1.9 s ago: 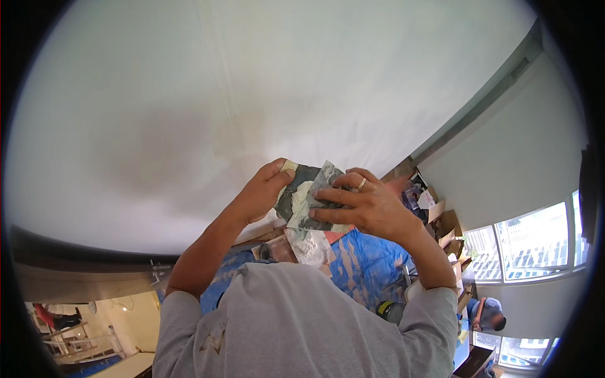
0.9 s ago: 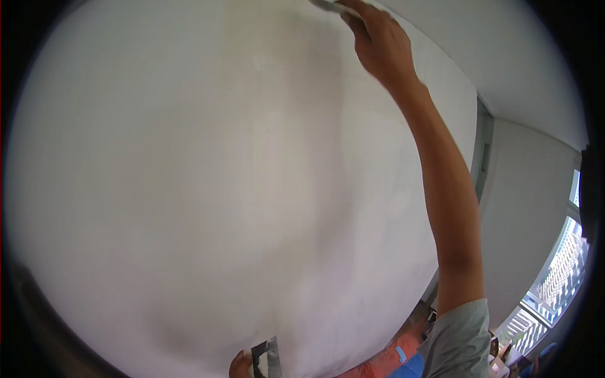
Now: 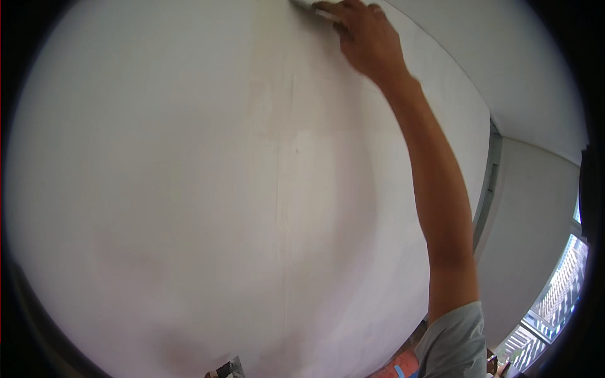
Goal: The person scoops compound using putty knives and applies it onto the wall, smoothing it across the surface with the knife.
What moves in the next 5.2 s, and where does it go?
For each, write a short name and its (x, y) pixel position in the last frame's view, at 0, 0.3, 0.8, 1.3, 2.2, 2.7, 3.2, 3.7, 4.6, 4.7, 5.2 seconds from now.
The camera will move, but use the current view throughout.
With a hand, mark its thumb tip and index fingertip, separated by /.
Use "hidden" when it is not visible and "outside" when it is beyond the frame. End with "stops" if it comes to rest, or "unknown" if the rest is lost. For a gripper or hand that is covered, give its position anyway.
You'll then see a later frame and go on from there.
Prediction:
metal putty knife: (230, 369) (247, 377) (249, 373) (254, 372) (276, 366) (284, 374) outside outside outside stops
metal putty knife: (312, 7) (319, 179) hidden hidden hidden hidden (439, 82) (351, 141) hidden hidden hidden
left hand: (216, 376)/outside outside outside outside (261, 373)/(269, 371) (270, 377)/(277, 377) outside outside outside outside outside
right hand: (343, 21)/(323, 7) (342, 185)/(317, 170) (374, 3)/(374, 1) outside/(333, 1) (315, 17)/(323, 16) (388, 61)/(391, 58) (436, 95)/(436, 98) (380, 161)/(378, 142) (364, 38)/(350, 20) (408, 27)/(402, 12) (394, 20)/(385, 5)

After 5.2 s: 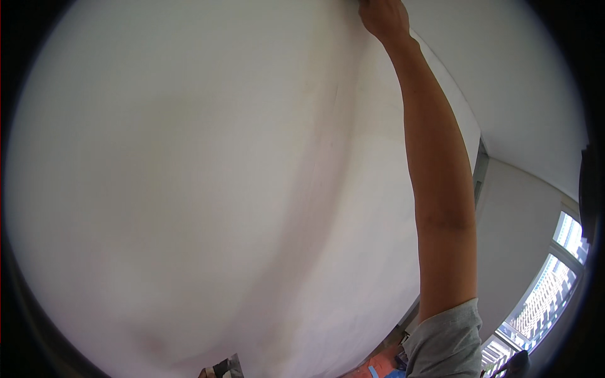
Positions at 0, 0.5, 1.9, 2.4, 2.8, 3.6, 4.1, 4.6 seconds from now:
metal putty knife: (226, 368) (229, 371) (234, 350) (261, 347) (262, 354) (238, 339) (212, 351) (210, 346)
metal putty knife: hidden (332, 92) (305, 309) (305, 354) (282, 360) (324, 340) (380, 142) (434, 119)
left hand: (212, 374)/(221, 369) (211, 372)/(222, 371) (219, 361)/(217, 342) (248, 339)/(257, 337) (257, 336)/(265, 340) (222, 330)/(229, 327) (190, 340)/(200, 337) (200, 351)/(200, 345)
right hand: outside (361, 106)/(354, 83) (309, 319)/(309, 310) (312, 371)/(308, 354) (306, 372)/(287, 364) (332, 347)/(326, 338) (390, 157)/(388, 154) (439, 119)/(439, 123)

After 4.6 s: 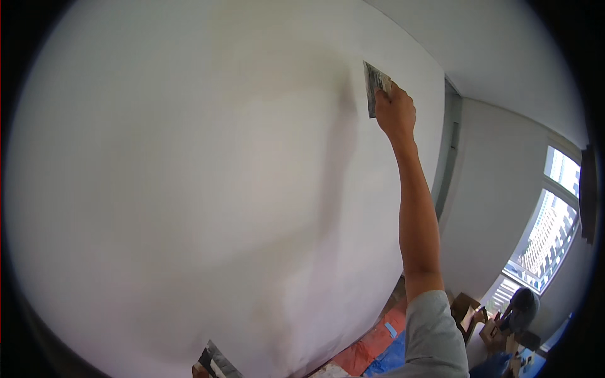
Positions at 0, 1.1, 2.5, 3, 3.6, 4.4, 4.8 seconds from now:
metal putty knife: (216, 364) (250, 358) (244, 359) (245, 364) (235, 363) (236, 359) (232, 345)
metal putty knife: (377, 88) (356, 86) (337, 91) (336, 82) (301, 104) (171, 135) (236, 341)
left hand: (209, 370)/(209, 364) (237, 361)/(242, 354) (234, 364)/(234, 356) (229, 365)/(234, 356) (224, 365)/(227, 359) (221, 358)/(224, 350) (226, 343)/(232, 339)
right hand: (383, 88)/(385, 90) (359, 102)/(356, 95) (334, 104)/(334, 96) (334, 86)/(339, 89) (303, 120)/(306, 105) (182, 156)/(195, 138) (249, 344)/(232, 343)

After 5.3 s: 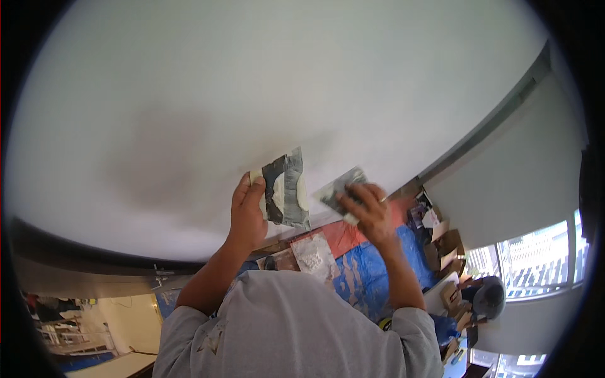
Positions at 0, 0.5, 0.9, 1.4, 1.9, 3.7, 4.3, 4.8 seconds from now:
metal putty knife: (282, 190) (320, 199) (334, 205) (327, 203) (302, 207) (311, 204) (334, 221) (337, 222)
metal putty knife: (343, 194) (332, 195) (335, 226) (363, 233) (345, 235) (362, 243) (350, 255) (343, 240)
left hand: (262, 178)/(274, 175) (328, 177)/(323, 180) (347, 188)/(340, 187) (321, 194)/(327, 197) (294, 200)/(304, 202) (299, 192)/(307, 190) (332, 204)/(342, 207) (349, 203)/(343, 206)
right hand: (354, 209)/(341, 194) (340, 219)/(337, 202) (335, 234)/(338, 221) (361, 250)/(369, 234) (347, 250)/(347, 235) (364, 252)/(366, 242) (362, 254)/(356, 250) (363, 246)/(363, 233)

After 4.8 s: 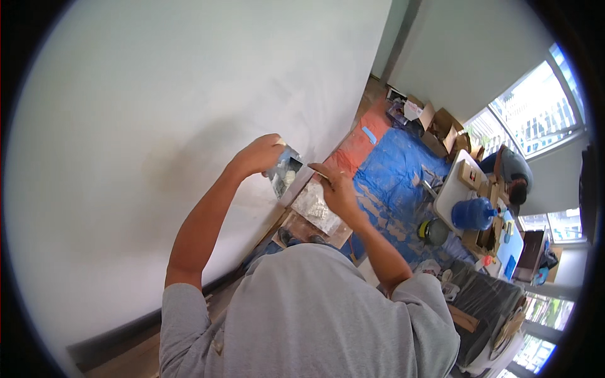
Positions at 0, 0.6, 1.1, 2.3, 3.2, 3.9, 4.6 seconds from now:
metal putty knife: (283, 171) (252, 149) (111, 251) (91, 252) stops
metal putty knife: (299, 184) (285, 182) hidden hidden hidden hidden hidden
left hand: (281, 149)/(280, 153) (246, 135)/(244, 131) (99, 271)/(105, 261) (86, 278)/(88, 266) stops
right hand: (321, 179)/(314, 168) (297, 176)/(288, 170) unknown

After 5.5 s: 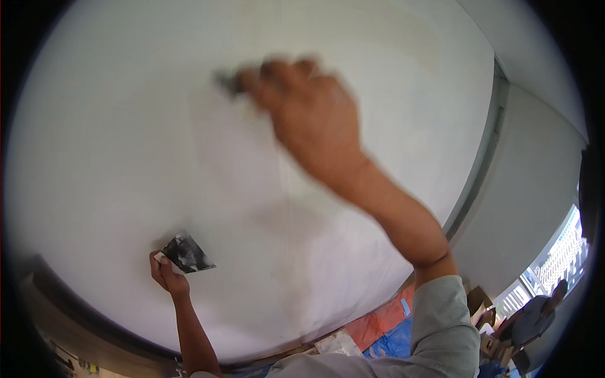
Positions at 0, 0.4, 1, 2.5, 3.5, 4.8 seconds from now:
metal putty knife: (185, 254) (187, 254) (211, 274) (217, 281) (202, 254) (181, 282)
metal putty knife: (241, 83) (232, 157) (230, 252) (315, 363) (363, 251) (295, 310)
left hand: (162, 256)/(167, 255) (166, 256)/(171, 256) (220, 267)/(229, 259) (225, 266)/(239, 273) (185, 248)/(196, 245) (176, 266)/(184, 268)
right hand: (271, 98)/(254, 81) outside (248, 277)/(212, 260) (332, 373)/(329, 360) (370, 245)/(357, 249) (314, 311)/(297, 303)

